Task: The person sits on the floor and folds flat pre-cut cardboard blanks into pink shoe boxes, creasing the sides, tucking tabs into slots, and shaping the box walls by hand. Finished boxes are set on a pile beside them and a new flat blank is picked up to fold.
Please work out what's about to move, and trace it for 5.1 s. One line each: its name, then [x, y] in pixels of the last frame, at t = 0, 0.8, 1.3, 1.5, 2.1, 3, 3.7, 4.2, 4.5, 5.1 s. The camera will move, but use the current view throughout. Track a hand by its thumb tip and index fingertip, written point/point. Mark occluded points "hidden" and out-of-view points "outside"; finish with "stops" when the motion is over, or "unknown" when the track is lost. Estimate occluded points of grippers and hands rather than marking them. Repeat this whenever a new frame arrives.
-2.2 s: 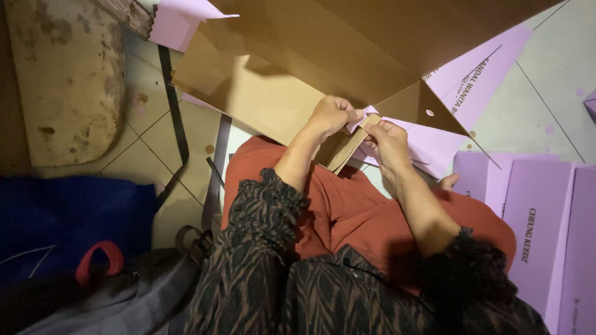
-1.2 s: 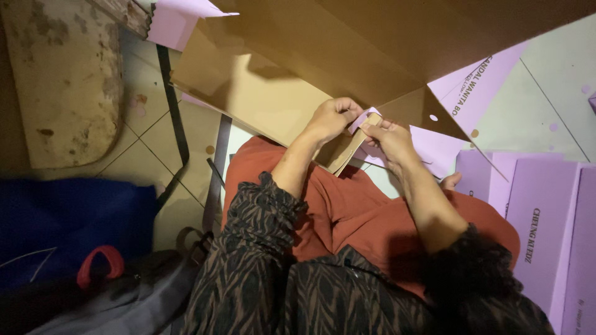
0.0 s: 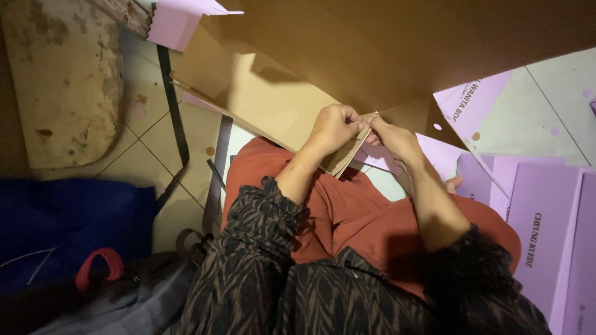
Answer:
pink cardboard shoe box with brown interior: [331, 70] [334, 67] [339, 68] [342, 68] [338, 63] [343, 64] [374, 53] [396, 63] [417, 55] [420, 47]
left hand: [361, 123]/[358, 123] [360, 120]/[355, 121] [367, 133]/[361, 126] [367, 124]/[362, 123] [259, 81]/[253, 42] [236, 67]/[228, 48] [363, 146]/[377, 141] outside [317, 143]/[362, 113] [377, 128]/[380, 121]
right hand: [372, 120]/[365, 133] [372, 123]/[364, 132] [369, 117]/[368, 130] [370, 115]/[364, 129] [432, 85]/[430, 92] [356, 150]/[346, 132] [344, 134]/[346, 99] [374, 126]/[408, 97] [431, 115]/[469, 91] [412, 152]/[436, 84]

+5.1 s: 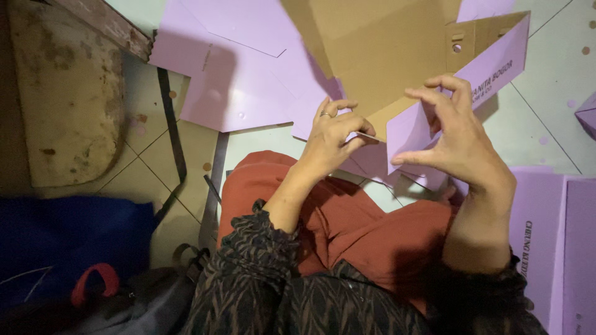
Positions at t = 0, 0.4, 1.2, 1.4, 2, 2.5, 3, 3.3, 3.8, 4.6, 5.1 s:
pink cardboard shoe box with brown interior: [400, 65] [399, 66] [423, 75] [425, 75] [418, 73] [321, 72] [346, 60] [385, 63] [377, 62] [322, 63] [318, 68]
left hand: [365, 142]/[368, 134] [364, 157]/[367, 151] [401, 178]/[411, 150] [404, 167]/[401, 159] [397, 157]/[387, 114] [374, 144]/[376, 139] [379, 136]/[382, 132] [355, 136]/[368, 121] [364, 128]/[369, 126] [378, 110]/[371, 113] [375, 116]/[376, 115]
right hand: [398, 163]/[417, 99] [396, 140]/[432, 114] [429, 109]/[456, 102] [421, 109]/[447, 104] [411, 117]/[430, 110] [377, 153]/[389, 142] [389, 145]/[396, 136] [390, 140]/[392, 131] [387, 144]/[389, 135] [375, 121]/[378, 120] [366, 126]/[366, 125]

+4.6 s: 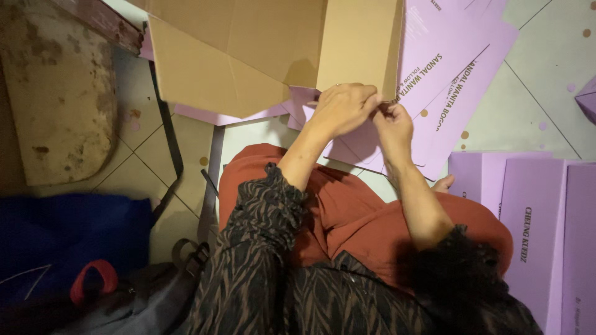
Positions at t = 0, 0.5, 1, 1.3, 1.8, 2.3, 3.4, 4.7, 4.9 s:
pink cardboard shoe box with brown interior: [317, 51] [313, 57] [308, 56] [305, 55] [301, 57] [298, 58] [290, 64] [342, 53] [384, 53]
left hand: [375, 98]/[368, 102] [372, 105]/[373, 104] [363, 106]/[367, 104] [365, 108]/[365, 105] [364, 104]/[357, 104] [359, 106]/[359, 105] [352, 107]/[352, 112] [365, 122]/[366, 123] [362, 123]/[368, 122]
right hand: [373, 110]/[376, 109] [363, 116]/[364, 115] [368, 117]/[361, 119] [367, 118]/[364, 123] [366, 123]/[364, 122] [362, 126]/[359, 121] [355, 133]/[356, 134] [378, 111]/[376, 101] [378, 126]/[373, 126]

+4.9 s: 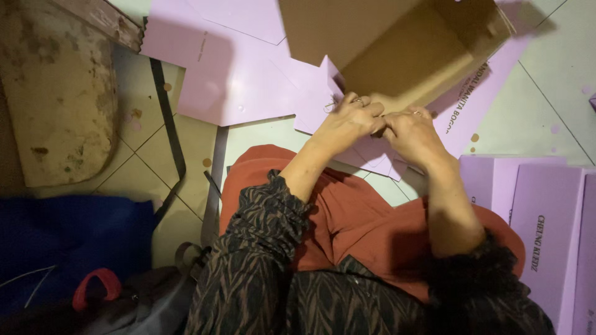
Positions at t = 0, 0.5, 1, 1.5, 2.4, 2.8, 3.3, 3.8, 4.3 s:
pink cardboard shoe box with brown interior: [396, 54] [418, 60] [417, 59] [401, 56] [408, 55] [421, 49] [411, 47] stops
left hand: [372, 127]/[377, 125] [368, 121]/[375, 121] [364, 122]/[361, 123] [362, 121]/[363, 124] [367, 122]/[368, 118] [324, 113]/[322, 102] [332, 62]/[341, 61] [334, 57]/[332, 53] [336, 63]/[329, 46]
right hand: [387, 129]/[382, 128] [373, 133]/[377, 129] [377, 132]/[379, 131] [375, 135]/[377, 133] [375, 132]/[379, 133] [387, 132]/[388, 131] [385, 139]/[385, 134] stops

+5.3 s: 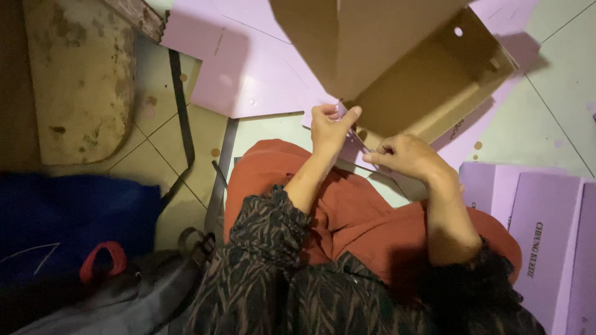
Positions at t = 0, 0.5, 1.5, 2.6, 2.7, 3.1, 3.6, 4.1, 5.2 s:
pink cardboard shoe box with brown interior: [405, 70] [411, 76] [412, 76] [428, 89] [428, 89] [435, 90] [442, 94] stops
left hand: [358, 110]/[332, 107] [346, 115]/[338, 115] [350, 129]/[345, 140] [355, 127]/[353, 132] [357, 127]/[353, 138] [360, 126]/[357, 133] [361, 124]/[357, 133] [360, 125]/[357, 137] [361, 128]/[360, 138]
right hand: [369, 158]/[386, 162] [350, 128]/[350, 117] [366, 126]/[364, 122] [371, 128]/[370, 129] [372, 125]/[371, 130] [370, 122]/[373, 127] [368, 121]/[367, 124] [371, 120]/[367, 125] [375, 124]/[371, 133]

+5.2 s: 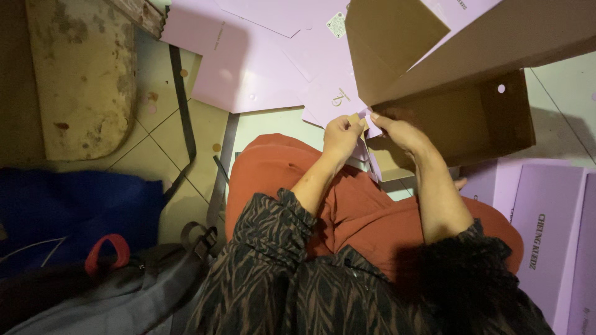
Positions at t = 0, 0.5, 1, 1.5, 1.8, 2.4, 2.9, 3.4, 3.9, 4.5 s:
pink cardboard shoe box with brown interior: [442, 90] [443, 92] [443, 89] [444, 90] [444, 89] [441, 90] [437, 88] [434, 86] [424, 79] [422, 75]
left hand: [362, 121]/[361, 131] [363, 117]/[355, 127] [366, 121]/[360, 131] [364, 126]/[359, 135] [365, 124]/[362, 132] [365, 120]/[362, 132] [366, 119]/[348, 120] [361, 119]/[355, 109] [359, 116]/[347, 101] [360, 113]/[357, 106]
right hand: [375, 116]/[372, 126] [374, 117]/[381, 137] [371, 120]/[376, 126] [376, 122]/[375, 128] [380, 121]/[374, 127] [368, 129]/[367, 131] [368, 125]/[366, 130] [370, 121]/[368, 119] [363, 127]/[362, 129] [370, 118]/[370, 118]

